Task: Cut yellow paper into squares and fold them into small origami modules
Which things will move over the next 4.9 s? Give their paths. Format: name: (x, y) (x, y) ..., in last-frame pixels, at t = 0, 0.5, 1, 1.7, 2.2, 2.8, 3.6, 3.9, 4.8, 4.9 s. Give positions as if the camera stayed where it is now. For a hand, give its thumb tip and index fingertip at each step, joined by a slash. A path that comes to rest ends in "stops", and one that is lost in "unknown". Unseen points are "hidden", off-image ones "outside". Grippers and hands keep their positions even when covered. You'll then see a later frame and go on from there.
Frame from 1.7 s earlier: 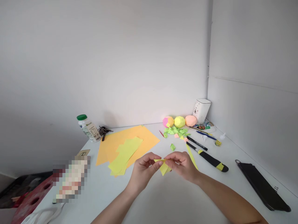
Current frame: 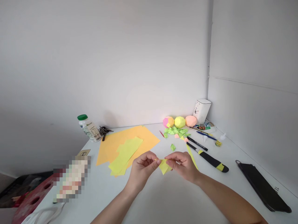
right hand: (167, 162)/(165, 161) (168, 162)/(165, 161) (168, 163)/(165, 161) (167, 162)/(164, 162) (166, 163)/(164, 163) (166, 162)/(164, 163) (161, 160)/(162, 162) stops

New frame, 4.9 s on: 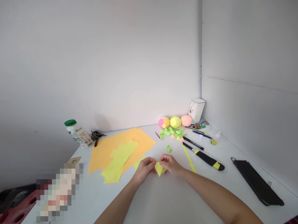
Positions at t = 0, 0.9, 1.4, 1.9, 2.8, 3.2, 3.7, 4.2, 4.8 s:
right hand: (159, 163)/(161, 164) (160, 165)/(161, 165) (161, 160)/(162, 161) stops

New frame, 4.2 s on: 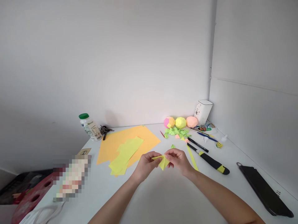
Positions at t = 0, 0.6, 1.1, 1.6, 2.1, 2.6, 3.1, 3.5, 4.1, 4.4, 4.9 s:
left hand: (163, 158)/(163, 159) (162, 158)/(164, 162) (163, 158)/(163, 162) (159, 154)/(157, 150) (160, 158)/(158, 154) (160, 160)/(156, 158) (157, 162)/(156, 156) (159, 162)/(160, 158) stops
right hand: (166, 155)/(166, 157) (165, 157)/(166, 160) (165, 157)/(166, 160) (166, 151)/(166, 156) (165, 159)/(164, 155) (164, 158)/(162, 157) (162, 160)/(161, 159) stops

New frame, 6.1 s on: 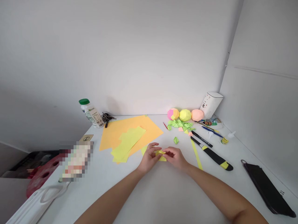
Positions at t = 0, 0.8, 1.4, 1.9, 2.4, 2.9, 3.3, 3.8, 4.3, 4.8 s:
folded yellow origami paper: (162, 156) (162, 156) (163, 157) (164, 158) (165, 161) (162, 152) (162, 159) (162, 153) stops
left hand: (161, 153)/(162, 150) (162, 153)/(162, 155) (162, 154)/(163, 156) (162, 154)/(161, 158) (163, 154)/(158, 162) (162, 153)/(160, 161) (161, 154)/(161, 158) (161, 153)/(160, 144) (162, 155)/(161, 143) (163, 155)/(161, 147)
right hand: (163, 155)/(162, 153) (165, 154)/(162, 154) (164, 154)/(163, 155) (167, 155)/(168, 157) (167, 156)/(168, 158) (167, 156)/(166, 160) (167, 156)/(164, 159) (167, 150)/(165, 150) (167, 153)/(164, 150) (166, 157)/(163, 153)

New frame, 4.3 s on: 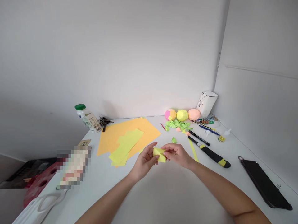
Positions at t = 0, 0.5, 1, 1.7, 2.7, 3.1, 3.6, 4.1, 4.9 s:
folded yellow origami paper: (159, 155) (161, 153) (161, 155) (161, 157) (156, 155) (157, 159) (156, 157) (158, 171) (140, 196)
left hand: (159, 155)/(158, 144) (160, 155)/(158, 148) (160, 156)/(162, 156) (161, 155)/(162, 158) (157, 151)/(160, 159) (159, 153)/(158, 162) (161, 154)/(157, 163) (161, 162)/(157, 169) (146, 178)/(149, 185)
right hand: (164, 153)/(161, 151) (163, 158)/(161, 154) (163, 156)/(160, 154) (161, 157)/(163, 158) (165, 158)/(159, 157) (164, 160)/(160, 162) (164, 158)/(160, 161) (168, 164)/(162, 158) (210, 176)/(193, 168)

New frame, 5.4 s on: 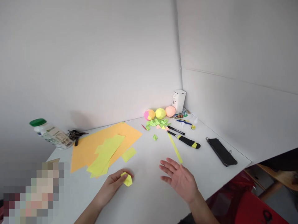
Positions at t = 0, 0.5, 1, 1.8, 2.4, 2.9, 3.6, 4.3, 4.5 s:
folded yellow origami paper: (127, 179) (124, 175) (129, 177) (126, 172) stops
stack of orange paper pieces: hidden outside outside outside outside outside (173, 162) (176, 163) (176, 162)
small creased yellow paper square: hidden hidden hidden hidden hidden (261, 184) (172, 156) (151, 158) (152, 158)
left hand: (128, 173)/(132, 178) (126, 170)/(131, 174) (129, 171)/(132, 177) (142, 180)/(147, 165) (145, 158)/(141, 147) (158, 188)/(162, 170) (160, 187)/(165, 169) (150, 179)/(154, 167) (150, 179)/(154, 167)
right hand: (180, 163)/(167, 158) (176, 167)/(164, 159) (172, 166)/(163, 161) (195, 167)/(184, 158) (193, 173)/(185, 168) unknown

